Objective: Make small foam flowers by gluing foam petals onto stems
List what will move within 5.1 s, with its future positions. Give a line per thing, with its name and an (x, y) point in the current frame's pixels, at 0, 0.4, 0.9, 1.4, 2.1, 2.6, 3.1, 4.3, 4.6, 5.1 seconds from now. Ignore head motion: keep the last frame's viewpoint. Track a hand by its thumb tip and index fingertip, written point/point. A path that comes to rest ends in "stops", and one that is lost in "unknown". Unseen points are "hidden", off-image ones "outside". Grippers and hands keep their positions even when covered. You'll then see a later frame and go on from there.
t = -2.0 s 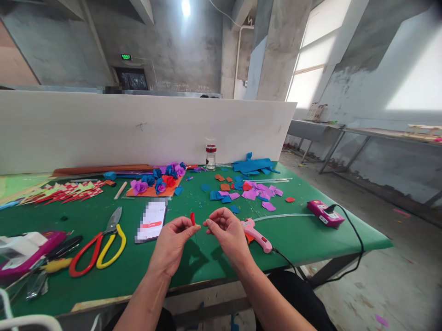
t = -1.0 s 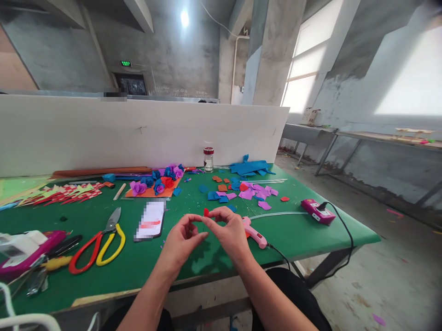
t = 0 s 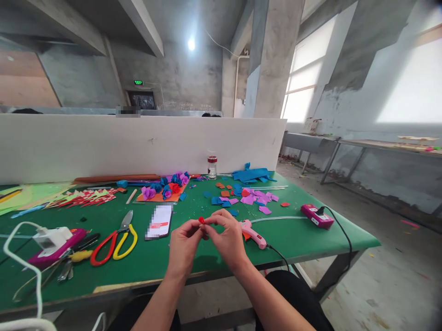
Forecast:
red foam bud on a thin stem: (202, 221) (207, 235) (209, 227) (197, 221) (201, 217) (193, 213) (194, 211) (216, 215) (219, 218) (215, 220)
pink hot glue gun: (249, 230) (249, 230) (249, 230) (249, 230) (249, 227) (246, 223) (275, 213) (275, 209) stops
red foam petal: (285, 204) (285, 204) (285, 204) (285, 204) (285, 204) (285, 204) (285, 204) (251, 214) (235, 228) (229, 226)
left hand: (210, 225)/(208, 228) (208, 231)/(210, 232) (209, 228)/(209, 228) (206, 227)/(202, 224) (208, 224)/(203, 224) (202, 221)/(197, 220) (199, 222)/(196, 221) (232, 217)/(229, 221) (236, 225)/(231, 233) (229, 221)/(227, 228)
right hand: (205, 225)/(203, 225) (209, 229)/(203, 233) (207, 233)/(204, 225) (267, 215)/(266, 222) (249, 236)/(260, 241) (253, 239)/(253, 231) (279, 224)/(282, 222) (250, 219)/(250, 210) (234, 234)/(231, 225) (238, 224)/(242, 228)

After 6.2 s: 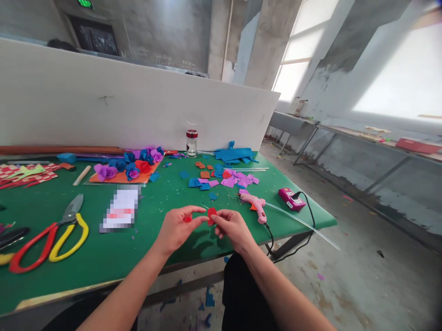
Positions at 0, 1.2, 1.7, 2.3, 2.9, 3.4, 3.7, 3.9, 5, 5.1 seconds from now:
red foam bud on a thin stem: (187, 219) (193, 217) (193, 217) (193, 217) (196, 217) stops
pink hot glue gun: (255, 202) (256, 201) (253, 196) (226, 212) (215, 220) (213, 221) (212, 221) stops
red foam petal: (212, 215) (198, 233) stops
left hand: (208, 218)/(207, 215) (199, 227)/(196, 233) stops
right hand: (211, 215)/(211, 221) (259, 210)/(261, 212) (260, 200)/(246, 205) (231, 224)/(231, 229) (222, 231)/(219, 233) (223, 235)/(218, 232) (223, 235)/(217, 231) (222, 235)/(216, 230) (220, 236)/(213, 232) (220, 236)/(213, 232)

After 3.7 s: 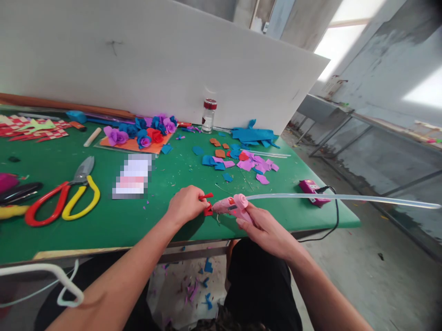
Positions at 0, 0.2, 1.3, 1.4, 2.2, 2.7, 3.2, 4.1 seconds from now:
right hand: (239, 220)/(232, 214) (238, 220)/(230, 212) (235, 220)/(227, 215) (236, 220)/(227, 215) (235, 220)/(232, 223) (239, 220)/(230, 219) (244, 218)/(234, 214) (237, 217)/(227, 216)

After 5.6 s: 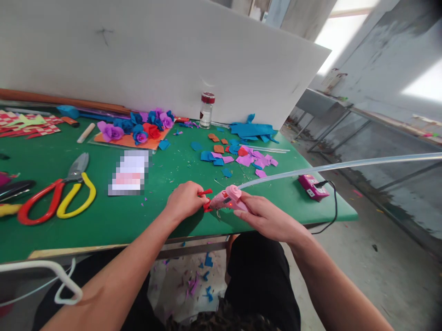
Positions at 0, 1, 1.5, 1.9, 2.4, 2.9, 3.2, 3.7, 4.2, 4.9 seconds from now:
red foam bud on a thin stem: (207, 192) (206, 192) (206, 192) (207, 192) (207, 192) (206, 192) (206, 192) (203, 191) (203, 190) (200, 185)
pink hot glue gun: (228, 198) (228, 197) (229, 196) (233, 196) (225, 197) (228, 197) (231, 197) (244, 197) (259, 203) (278, 178)
left hand: (204, 200)/(202, 205) (205, 200)/(202, 205) (206, 200)/(202, 204) (206, 200)/(202, 205) (206, 200)/(202, 206) (205, 200)/(202, 205) (205, 200)/(201, 205) (205, 199)/(199, 205) (205, 196)/(200, 204) (206, 188)/(201, 195)
right hand: (236, 211)/(230, 215) (236, 210)/(229, 210) (239, 210)/(229, 208) (242, 209)/(233, 207) (233, 210)/(230, 217) (237, 210)/(230, 211) (239, 210)/(233, 210) (249, 212)/(236, 204) (263, 218)/(250, 208) (277, 189)/(274, 191)

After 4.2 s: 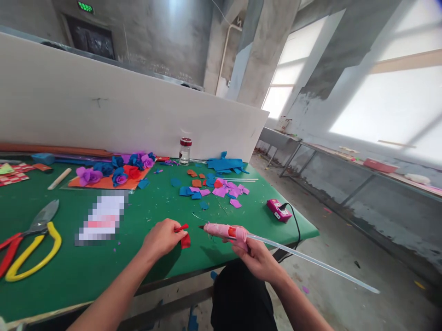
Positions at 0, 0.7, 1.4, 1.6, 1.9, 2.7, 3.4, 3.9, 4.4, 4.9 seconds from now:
red foam bud on a thin stem: (183, 227) (180, 222) (181, 224) (176, 222) (177, 222) (180, 223) (186, 227) (176, 208) (169, 201) (172, 209)
pink hot glue gun: (231, 233) (244, 208) (208, 212) (204, 209) (204, 212) (207, 220) (215, 218) (245, 205) (242, 206) (241, 218)
left hand: (185, 233)/(180, 242) (186, 225)/(181, 233) (213, 223)/(212, 222) (208, 220)/(206, 221) (209, 221)/(207, 223) (213, 232)/(213, 229) (218, 228)/(218, 230) (178, 225)/(178, 224) (170, 216)/(169, 215) (172, 220)/(169, 219)
right hand: (234, 247)/(224, 239) (244, 219)/(243, 221) (210, 225)/(204, 218) (208, 238)/(205, 226) (248, 231)/(242, 215) (243, 232)/(235, 233) (212, 245)/(211, 243) (247, 222)/(248, 224) (245, 220)/(246, 221) (239, 223)/(245, 229)

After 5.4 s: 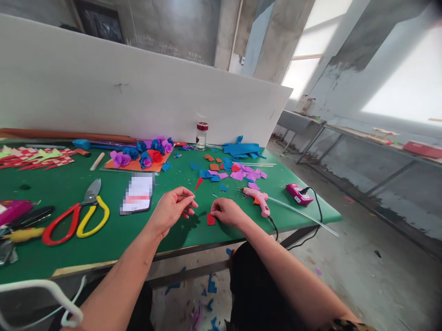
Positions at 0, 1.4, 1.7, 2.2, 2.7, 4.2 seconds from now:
red foam bud on a thin stem: (199, 184) (210, 188) (205, 181) (204, 187) (201, 185) (216, 193)
red foam petal: (211, 219) (209, 201) (209, 199) (220, 189) (228, 183) (226, 188)
left hand: (199, 196)/(194, 200) (207, 199)/(205, 203) (205, 196)/(204, 199) (201, 195)/(200, 196) (211, 201)/(206, 203) (215, 205)/(215, 206)
right hand: (213, 214)/(213, 215) (213, 201)/(212, 204) (215, 192)/(208, 197) (221, 189)/(215, 192) (228, 185)/(221, 187) (225, 188)/(219, 193)

